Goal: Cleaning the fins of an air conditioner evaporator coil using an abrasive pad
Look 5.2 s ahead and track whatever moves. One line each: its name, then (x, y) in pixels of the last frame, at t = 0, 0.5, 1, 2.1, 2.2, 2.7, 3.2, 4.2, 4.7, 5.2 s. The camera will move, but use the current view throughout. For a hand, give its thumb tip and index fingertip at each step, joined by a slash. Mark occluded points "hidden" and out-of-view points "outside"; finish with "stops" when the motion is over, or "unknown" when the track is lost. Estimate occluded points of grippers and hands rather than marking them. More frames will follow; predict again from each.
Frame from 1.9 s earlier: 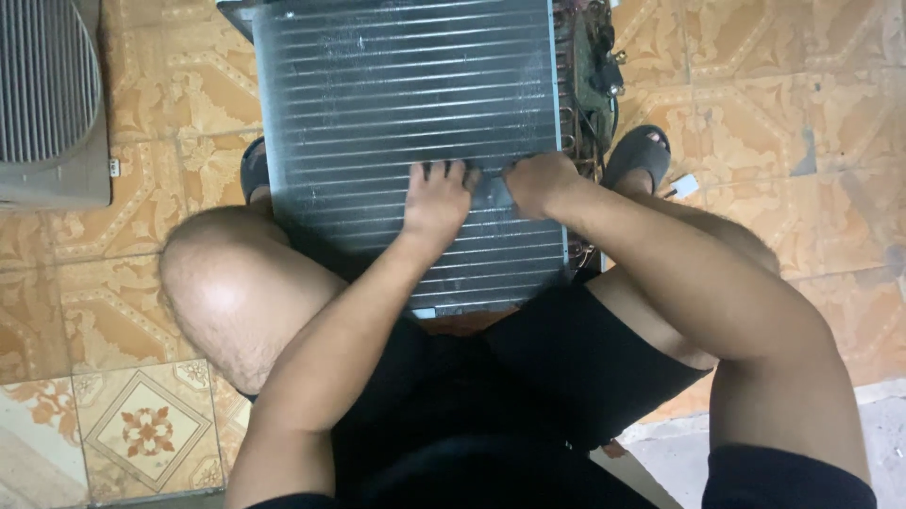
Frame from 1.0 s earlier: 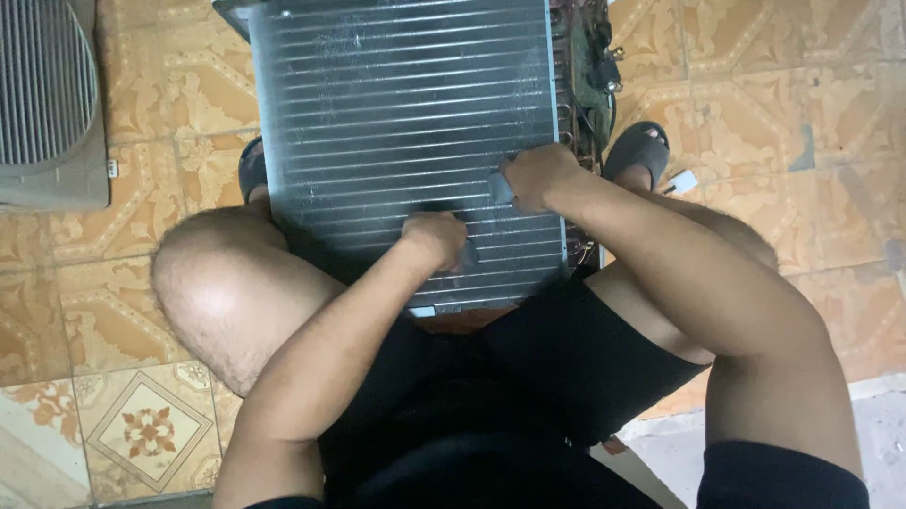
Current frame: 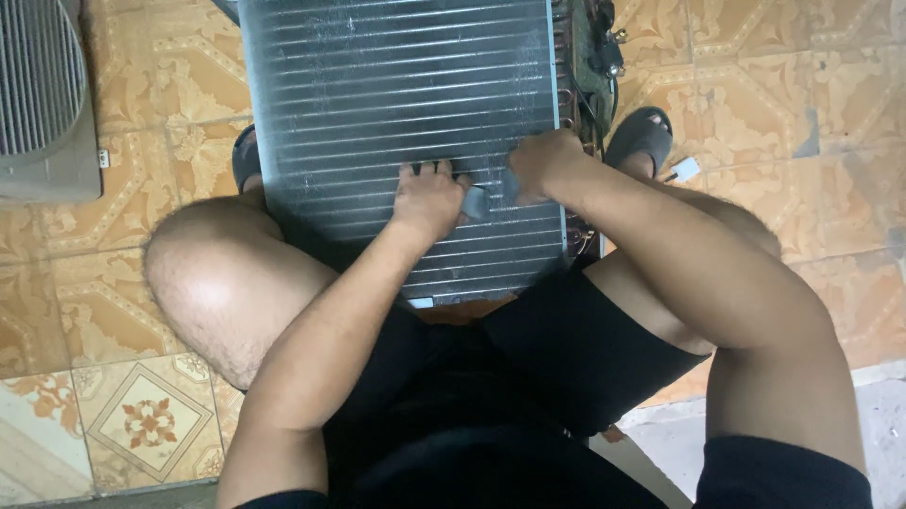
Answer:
small flat gray scraper: (474, 202) (471, 205) (468, 195) (476, 188) (476, 187) (477, 182) (475, 180) (474, 180) (473, 180) (469, 169)
small flat gray scraper: (511, 184) (513, 180) (513, 177) (501, 173) (500, 172) (499, 169) (497, 172) (497, 176) (499, 176) (507, 163)
left hand: (459, 217)/(459, 185) (460, 218)/(450, 186) (451, 214)/(444, 179) (460, 206)/(456, 176) (460, 204)/(455, 175) (462, 200)/(457, 170) (458, 197)/(455, 171) (462, 200)/(455, 175) (467, 204)/(467, 166) (453, 192)/(454, 158)
right hand: (528, 193)/(542, 181) (531, 190)/(542, 179) (532, 184)/(542, 181) (513, 166)/(528, 169) (514, 170)/(530, 173) (516, 167)/(533, 173) (512, 168)/(524, 173) (512, 174)/(524, 179) (507, 176)/(511, 169) (520, 160)/(531, 163)

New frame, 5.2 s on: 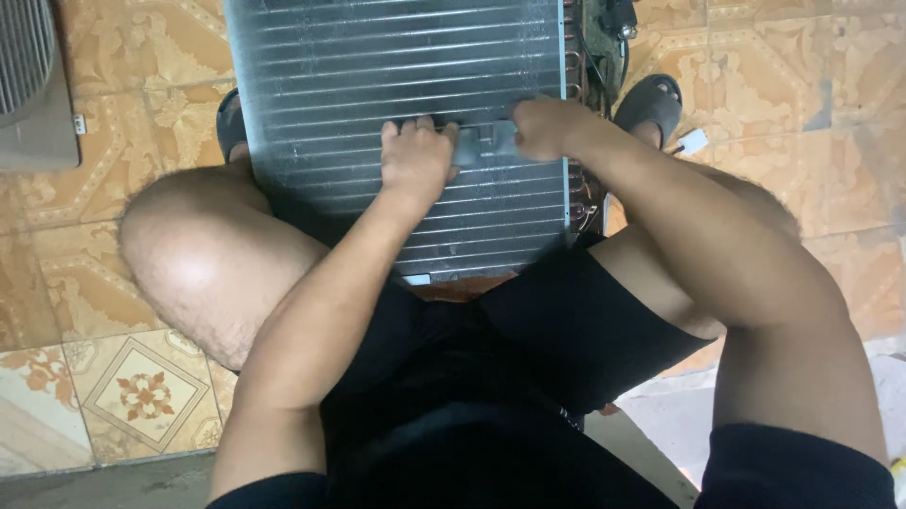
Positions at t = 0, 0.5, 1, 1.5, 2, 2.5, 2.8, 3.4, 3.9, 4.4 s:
left hand: (449, 170)/(450, 133) (453, 172)/(453, 135) (454, 171)/(453, 138) (457, 172)/(452, 142) (457, 171)/(451, 146) (456, 168)/(456, 142) (446, 160)/(452, 146) (442, 156)/(453, 141) (453, 137)/(448, 145) (455, 164)/(459, 142)

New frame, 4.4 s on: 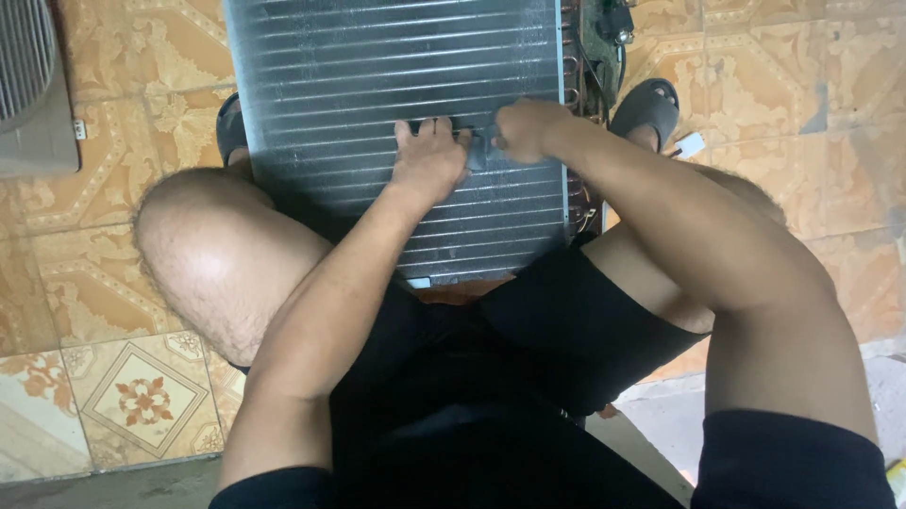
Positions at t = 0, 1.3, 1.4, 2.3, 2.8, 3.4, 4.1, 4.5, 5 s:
small flat gray scraper: (493, 139) (497, 158) stops
right hand: (511, 141)/(518, 148) (513, 152)/(520, 160) (513, 156)/(522, 165) (515, 160)/(524, 168) (516, 164)/(522, 174) (513, 161)/(525, 167) stops

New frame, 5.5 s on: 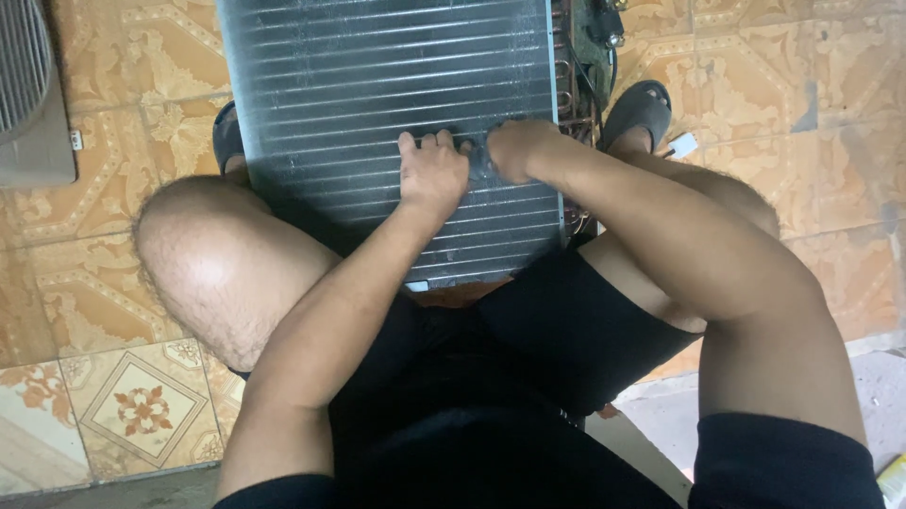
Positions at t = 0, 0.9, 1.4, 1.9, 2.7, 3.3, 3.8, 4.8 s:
small flat gray scraper: (476, 163) (465, 157) (464, 161) (461, 161) (466, 182) (463, 170) (468, 160) (469, 158)
small flat gray scraper: (488, 161) (489, 151) (505, 159) (498, 152) (502, 170) (511, 148) (503, 152) (494, 154)
left hand: (452, 176)/(455, 156) (453, 180)/(450, 150) (451, 177)/(446, 152) (449, 181)/(440, 147) (457, 198)/(449, 166) (441, 186)/(439, 158) (451, 183)/(452, 145) (448, 173)/(456, 143)
right hand: (503, 166)/(515, 173) (510, 156)/(523, 162) (525, 168)/(535, 170) (523, 162)/(531, 154) (533, 184)/(539, 167) (540, 156)/(552, 155) (521, 163)/(546, 164) (516, 158)/(535, 159)

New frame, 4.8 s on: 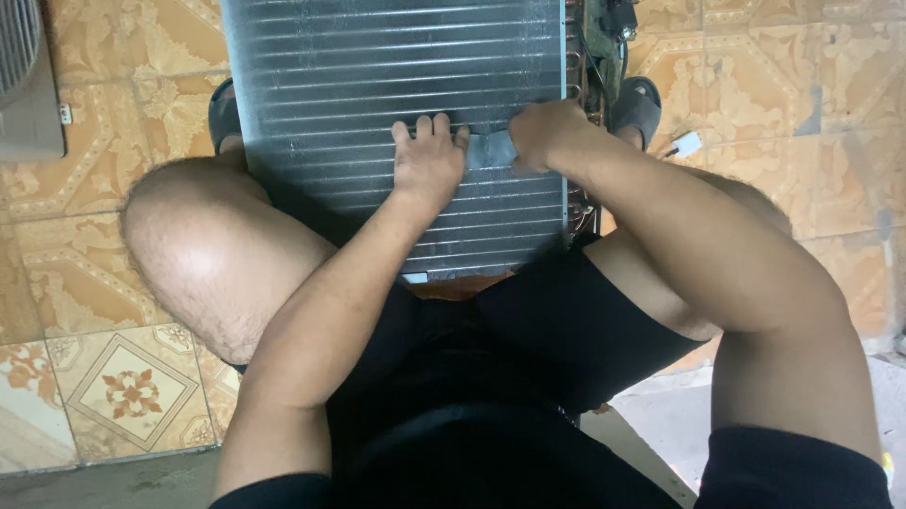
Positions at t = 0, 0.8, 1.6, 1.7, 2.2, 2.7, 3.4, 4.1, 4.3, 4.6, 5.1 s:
small flat gray scraper: (473, 151) (476, 152) (474, 153) (474, 153) (477, 150) (475, 151) (472, 137) (472, 137) (472, 135) (473, 136) (469, 125)
small flat gray scraper: (498, 148) (497, 149) (494, 151) (494, 151) (494, 148) (500, 147) (502, 130) (497, 133) (495, 132) (494, 132) (493, 116)
left hand: (450, 166)/(459, 135) (441, 170)/(460, 137) (442, 162)/(462, 138) (442, 162)/(462, 137) (443, 159)/(459, 136) (457, 177)/(462, 144) (453, 156)/(451, 116) (456, 149)/(453, 116) (437, 154)/(452, 115) (443, 144)/(452, 118) (441, 139)/(449, 110)
right hand: (521, 153)/(541, 156) (520, 155)/(534, 157) (513, 159)/(530, 157) (515, 158)/(531, 156) (514, 159)/(525, 156) (514, 163)/(527, 157) (530, 141)/(530, 123) (525, 145)/(531, 136) (518, 146)/(527, 131) (516, 146)/(521, 118) (517, 140)/(519, 116)

